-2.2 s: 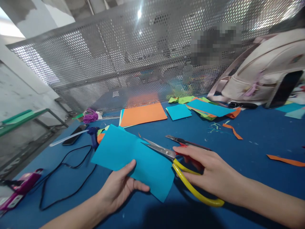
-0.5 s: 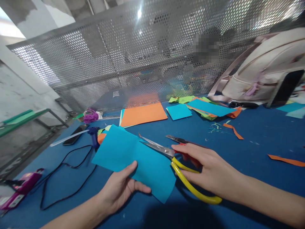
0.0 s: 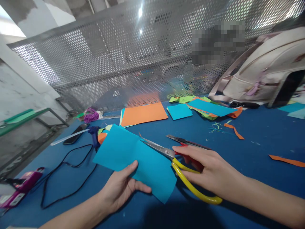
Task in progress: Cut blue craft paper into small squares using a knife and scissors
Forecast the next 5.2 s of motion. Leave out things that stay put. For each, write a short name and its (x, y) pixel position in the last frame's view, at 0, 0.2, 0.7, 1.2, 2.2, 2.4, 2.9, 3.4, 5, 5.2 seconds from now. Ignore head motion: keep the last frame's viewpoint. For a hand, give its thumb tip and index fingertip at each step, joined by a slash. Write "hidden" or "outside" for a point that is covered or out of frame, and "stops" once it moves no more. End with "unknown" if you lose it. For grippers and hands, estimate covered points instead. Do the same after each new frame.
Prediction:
blue rectangular paper sheets: (136, 159) (136, 159) (136, 159) (137, 159) (134, 155) (133, 155) (133, 156) (134, 156) (121, 144) (133, 149)
scissors with red and yellow handles: (178, 160) (178, 160) (178, 160) (179, 162) (181, 158) (182, 158) (184, 159) (185, 158) (195, 141) (190, 148)
left hand: (143, 159)/(147, 160) (143, 159)/(148, 160) (142, 159)/(148, 160) (143, 160)/(148, 159) (138, 158)/(142, 157) (139, 158)/(145, 157) (139, 157)/(145, 157) (140, 158)/(146, 160) (136, 153)/(138, 147) (135, 154)/(139, 151)
right hand: (182, 166)/(171, 149) (181, 167)/(171, 149) (181, 166)/(171, 151) (182, 168)/(171, 152) (185, 163)/(175, 147) (184, 163)/(176, 147) (186, 164)/(178, 146) (187, 163)/(179, 147) (188, 150)/(185, 132) (187, 156)/(181, 139)

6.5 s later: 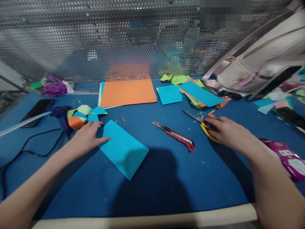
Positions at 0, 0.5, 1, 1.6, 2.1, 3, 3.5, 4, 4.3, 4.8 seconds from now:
blue rectangular paper sheets: (122, 148) (122, 148) (122, 147) (123, 148) (125, 149) (111, 166) (108, 152) (115, 150) stops
red and black utility knife: (176, 135) (175, 130) (188, 126) (189, 130) stops
left hand: (109, 137)/(102, 126) (109, 136)/(102, 130) (108, 136)/(102, 129) (108, 138)/(104, 128) (108, 138)/(104, 137) (87, 148)/(80, 149) (94, 131)/(94, 131) (89, 123)/(94, 118) (95, 127)/(102, 131) (84, 130)/(90, 133)
right hand: (209, 128)/(205, 121) (176, 138)/(171, 129) (191, 128)/(191, 125) (158, 145)/(153, 139) (116, 128)/(111, 118) (112, 130)/(109, 129) (93, 127)/(103, 121) (110, 121)/(119, 122) (113, 116)/(119, 118) (112, 114)/(122, 115)

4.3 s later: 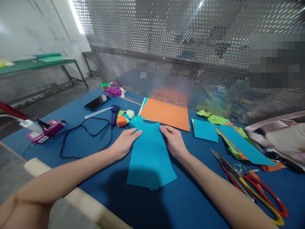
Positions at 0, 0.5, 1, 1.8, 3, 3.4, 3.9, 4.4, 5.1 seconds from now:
blue rectangular paper sheets: (149, 156) (153, 157) (144, 150) (143, 147) (146, 150) (146, 151) (146, 149) (145, 150) (150, 136)
left hand: (144, 131)/(145, 135) (144, 131)/(140, 133) (143, 128)/(140, 125) (143, 128)/(140, 131) (143, 129)/(141, 132) (142, 130)/(139, 133) (142, 130)/(140, 134) (140, 129)/(138, 132) (146, 136)/(146, 132)

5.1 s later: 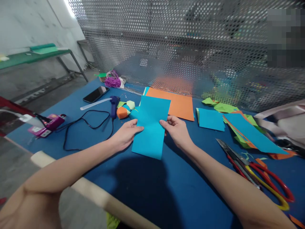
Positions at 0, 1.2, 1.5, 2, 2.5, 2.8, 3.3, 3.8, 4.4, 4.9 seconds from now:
blue rectangular paper sheets: (152, 127) (152, 142) (152, 142) (160, 129) (160, 127) (155, 131) (151, 125) (152, 133) (153, 134) (154, 138)
left hand: (148, 127)/(147, 123) (147, 129)/(149, 126) (146, 128)/(149, 127) (143, 119)/(148, 115) (146, 133)/(149, 126) (144, 128)/(145, 129) (140, 121)/(139, 123) (142, 124)/(141, 127) (143, 128)/(144, 131) (146, 129)/(145, 133)
right hand: (159, 120)/(162, 125) (164, 133)/(162, 136) (165, 134)/(163, 135) (166, 130)/(168, 128) (163, 134)/(167, 131) (159, 141)/(161, 136) (165, 131)/(164, 130) (173, 130)/(173, 124) (167, 134)/(165, 130) (169, 130)/(168, 135)

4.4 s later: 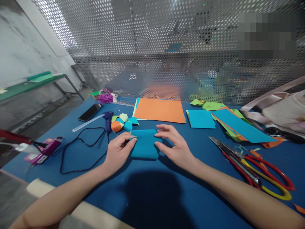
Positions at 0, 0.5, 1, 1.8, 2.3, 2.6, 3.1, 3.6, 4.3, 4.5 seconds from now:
blue rectangular paper sheets: (144, 144) (147, 147) (147, 148) (149, 149) (149, 151) (150, 153) (150, 152) (152, 146) (163, 148) (168, 153)
left hand: (135, 139)/(136, 142) (137, 140)/(138, 144) (133, 139)/(137, 138) (134, 142)/(142, 143) (136, 143)/(143, 146) (134, 145)/(140, 151) (137, 143)/(135, 140) (138, 143)/(140, 145) (152, 151)/(143, 153) (154, 158)/(151, 153)
right hand: (157, 142)/(155, 139) (159, 137)/(159, 143) (159, 139)/(159, 144) (161, 137)/(161, 141) (161, 136)/(160, 140) (161, 137)/(161, 141) (160, 138)/(159, 137) (154, 149)/(154, 128) (166, 158)/(165, 143) (169, 160)/(168, 146)

